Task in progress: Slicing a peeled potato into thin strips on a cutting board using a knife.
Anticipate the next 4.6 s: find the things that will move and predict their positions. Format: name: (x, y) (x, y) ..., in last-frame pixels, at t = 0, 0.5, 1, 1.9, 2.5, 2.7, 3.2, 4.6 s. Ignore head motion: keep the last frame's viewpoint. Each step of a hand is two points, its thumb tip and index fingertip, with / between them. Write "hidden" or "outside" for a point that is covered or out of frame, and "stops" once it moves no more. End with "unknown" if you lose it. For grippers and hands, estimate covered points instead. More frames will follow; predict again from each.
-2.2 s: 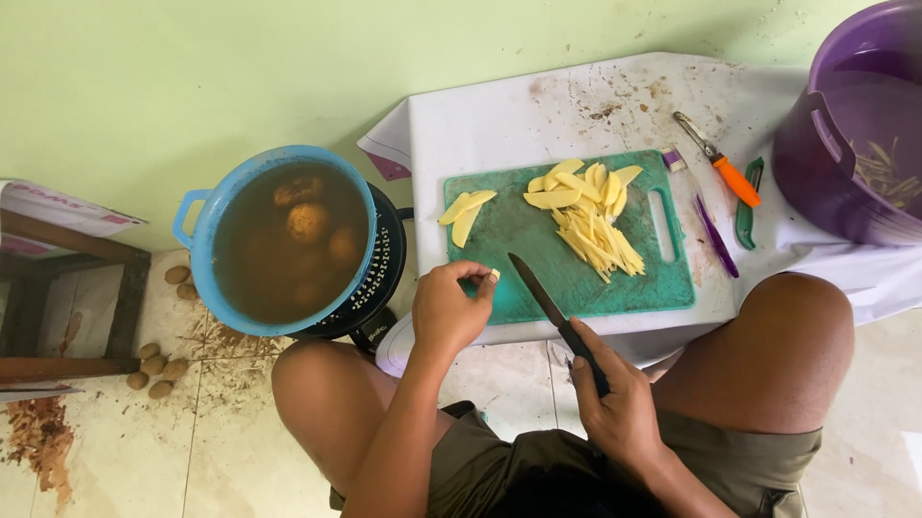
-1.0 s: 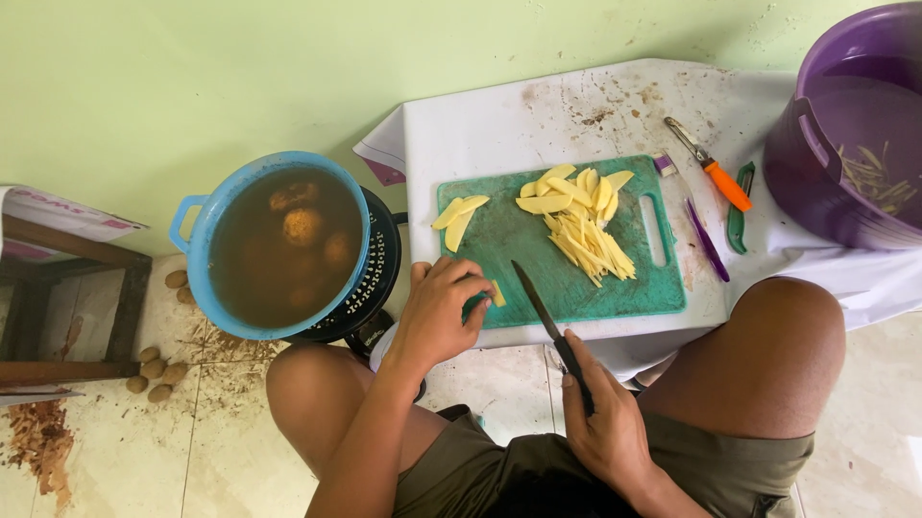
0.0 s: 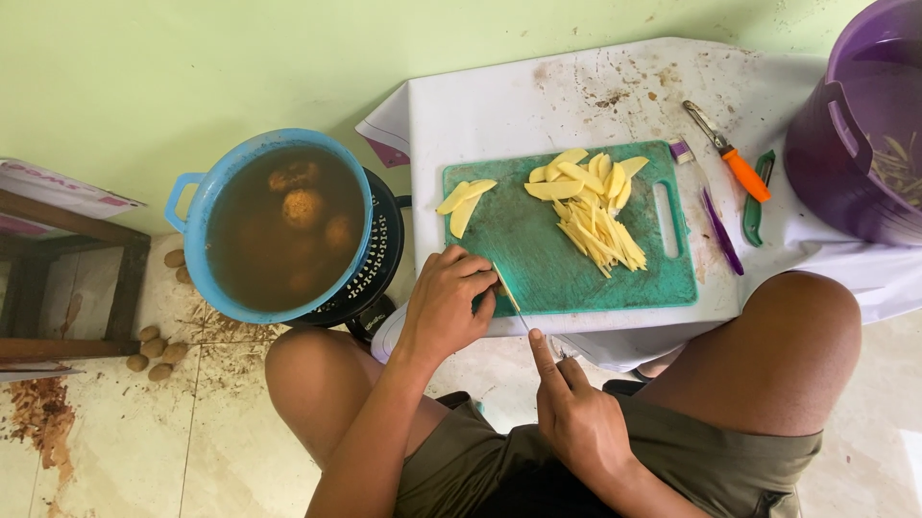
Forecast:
black-handled kitchen knife: (529, 331) (543, 332) (531, 331) (537, 327) (526, 331) (525, 326) (529, 335) (556, 318)
small peeled potato slice: (503, 288) (498, 288) (497, 289) (497, 289) (498, 290) hidden hidden (520, 271)
left hand: (488, 290)/(497, 281) (489, 287)/(494, 285) (487, 291)/(494, 279) (486, 290)/(491, 287) (486, 292)/(493, 281) (485, 292)/(491, 283) (487, 294)/(491, 284) (524, 320)/(521, 279)
right hand: (551, 388)/(541, 332) (565, 385)/(555, 334) (553, 381)/(541, 331) (555, 378)/(546, 327) (550, 382)/(538, 330) (547, 376)/(536, 325) (549, 384)/(538, 333) (581, 366)/(559, 326)

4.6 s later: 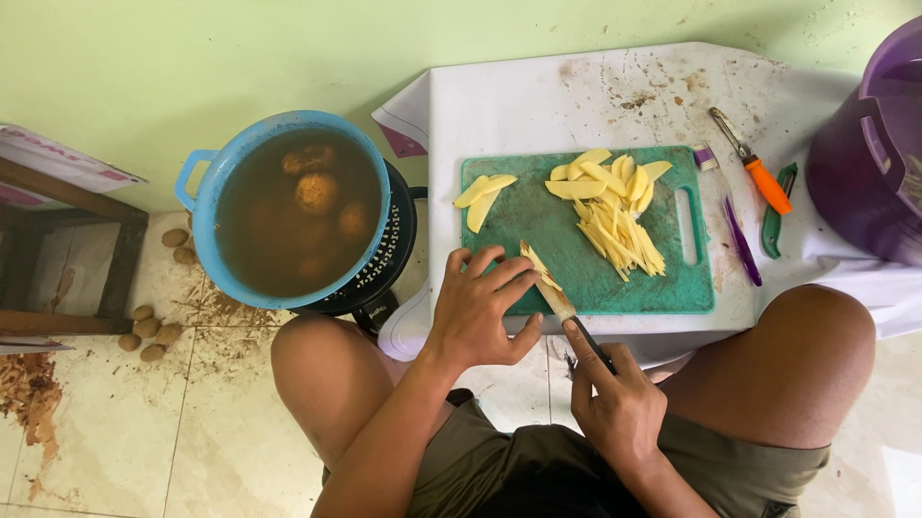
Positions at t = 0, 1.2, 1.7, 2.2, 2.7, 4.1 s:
black-handled kitchen knife: (568, 315) (567, 311) (610, 297) (605, 297) (608, 297) (556, 315)
small peeled potato slice: (536, 266) (547, 265) (593, 249) stops
peeled potato slice: (470, 191) (470, 191) (470, 191) (462, 182) (467, 184) (519, 276)
left hand: (538, 316)/(537, 275) (484, 248)/(486, 230) (487, 246)/(484, 229) (473, 198)/(475, 176) (462, 204)/(455, 190) (501, 276)/(509, 275)
right hand: (591, 364)/(571, 324) (587, 360)/(585, 317) (626, 340)/(623, 306) (618, 340)/(614, 308) (619, 340)/(619, 308) (578, 356)/(563, 318)

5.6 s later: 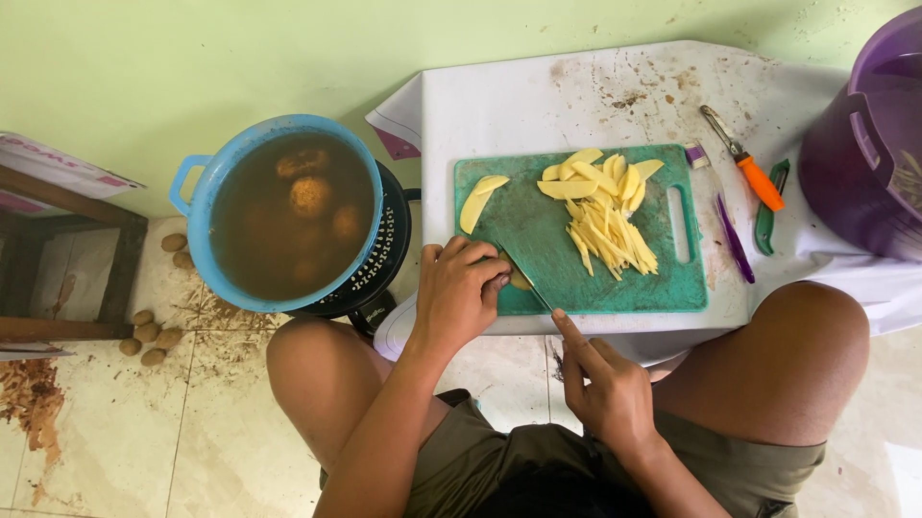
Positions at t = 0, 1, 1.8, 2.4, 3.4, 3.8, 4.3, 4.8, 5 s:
black-handled kitchen knife: (552, 312) (583, 319) (553, 315) (545, 307) (551, 313) (547, 310) (541, 311) (545, 315) (547, 316)
right hand: (576, 353)/(560, 311) (605, 361)/(594, 325) (582, 360)/(563, 320) (571, 350)/(553, 310) (576, 353)/(558, 315) (573, 353)/(554, 312) (567, 354)/(550, 313) (571, 359)/(554, 319) (577, 361)/(558, 322)

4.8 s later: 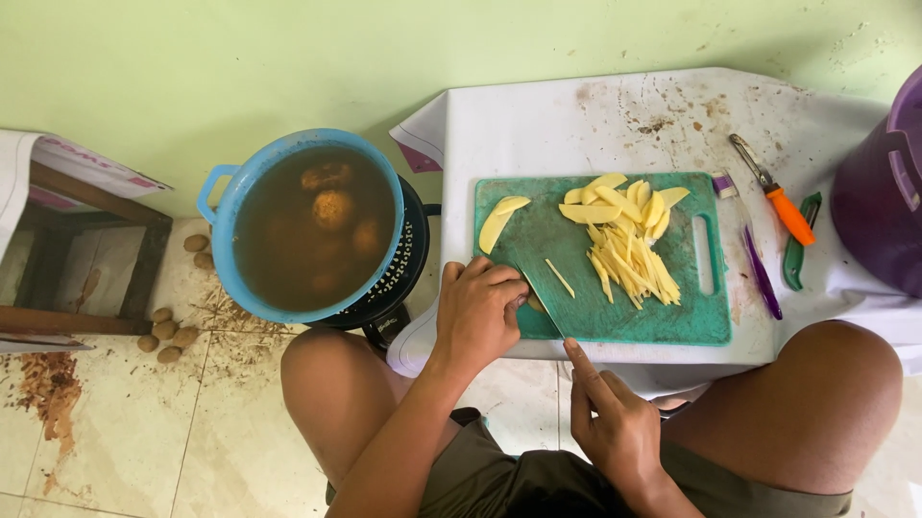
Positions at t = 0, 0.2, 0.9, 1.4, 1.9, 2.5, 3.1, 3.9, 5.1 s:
right hand: (587, 383)/(572, 341) (593, 386)/(575, 345) (583, 379)/(569, 338) (581, 379)/(568, 337) (574, 369)/(559, 328) (588, 381)/(573, 342) (575, 370)/(560, 329) (579, 378)/(566, 340) (583, 379)/(571, 341)

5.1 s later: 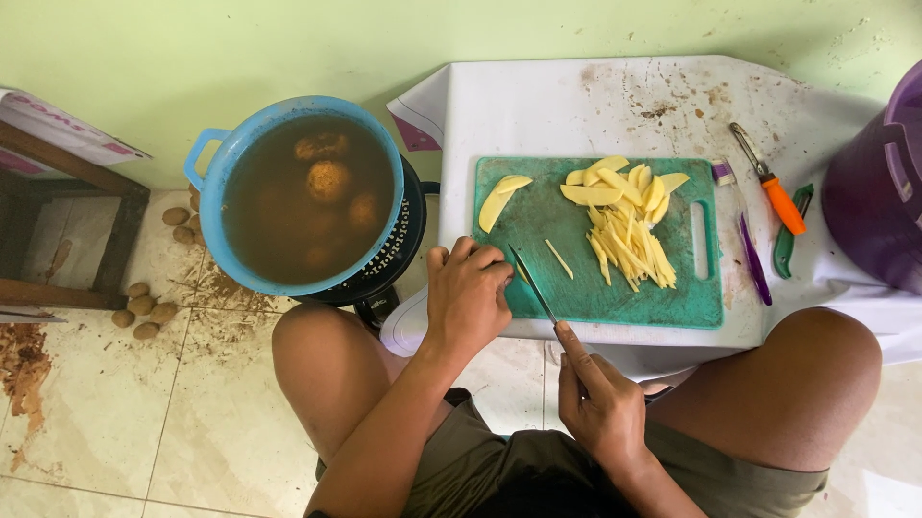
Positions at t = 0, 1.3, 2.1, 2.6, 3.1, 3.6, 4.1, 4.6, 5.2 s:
black-handled kitchen knife: (553, 321) (573, 315) (553, 330) (587, 308) (629, 296) (641, 295) (641, 294) (600, 306) (564, 318)
peeled potato slice: (521, 273) (544, 263) (551, 267) (562, 254) (590, 250) stops
peeled potato slice: (513, 184) (513, 184) (513, 184) (513, 184) (513, 184) (513, 184) (513, 178) (523, 270) (530, 274)
left hand: (495, 281)/(508, 279) (528, 295)/(536, 268) (509, 299)/(521, 243) (497, 276)/(496, 232) (491, 263)/(493, 235) (494, 217)/(494, 202) (498, 181)/(501, 179) (505, 262)/(529, 262) (519, 277)/(521, 283)
right hand: (574, 362)/(564, 324) (595, 359)/(573, 324) (567, 372)/(568, 334) (599, 348)/(601, 311) (640, 343)/(648, 306) (646, 341)/(661, 302) (646, 340)/(658, 303) (611, 348)/(618, 312) (575, 365)/(576, 323)

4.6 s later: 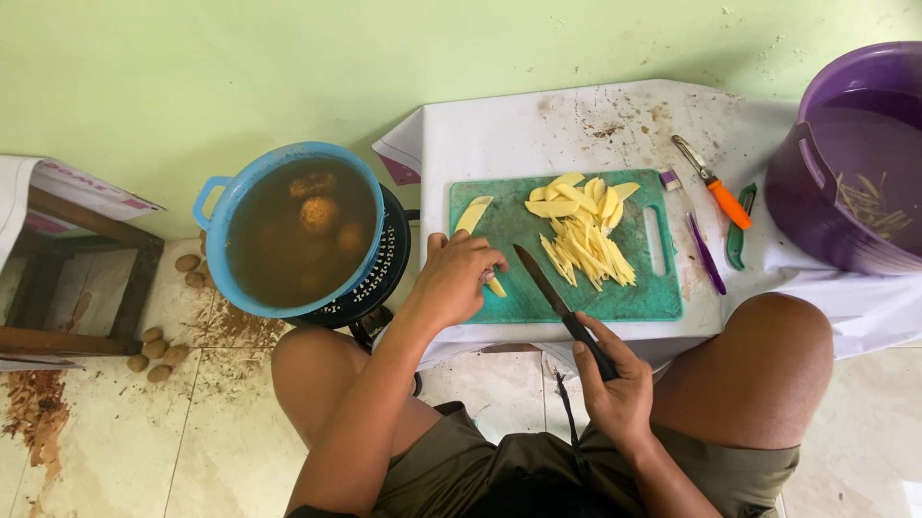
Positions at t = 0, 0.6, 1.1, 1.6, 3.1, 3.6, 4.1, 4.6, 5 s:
black-handled kitchen knife: (565, 312) (532, 325) (523, 329) (524, 335) (523, 328) (538, 331) (524, 334) stops
left hand: (478, 278)/(500, 276) (489, 290)/(492, 295) stops
right hand: (577, 351)/(581, 317) (544, 368)/(542, 328) (540, 370)/(529, 332) (541, 376)/(529, 337) (542, 375)/(533, 334) (552, 372)/(548, 335) (539, 377)/(531, 337) stops

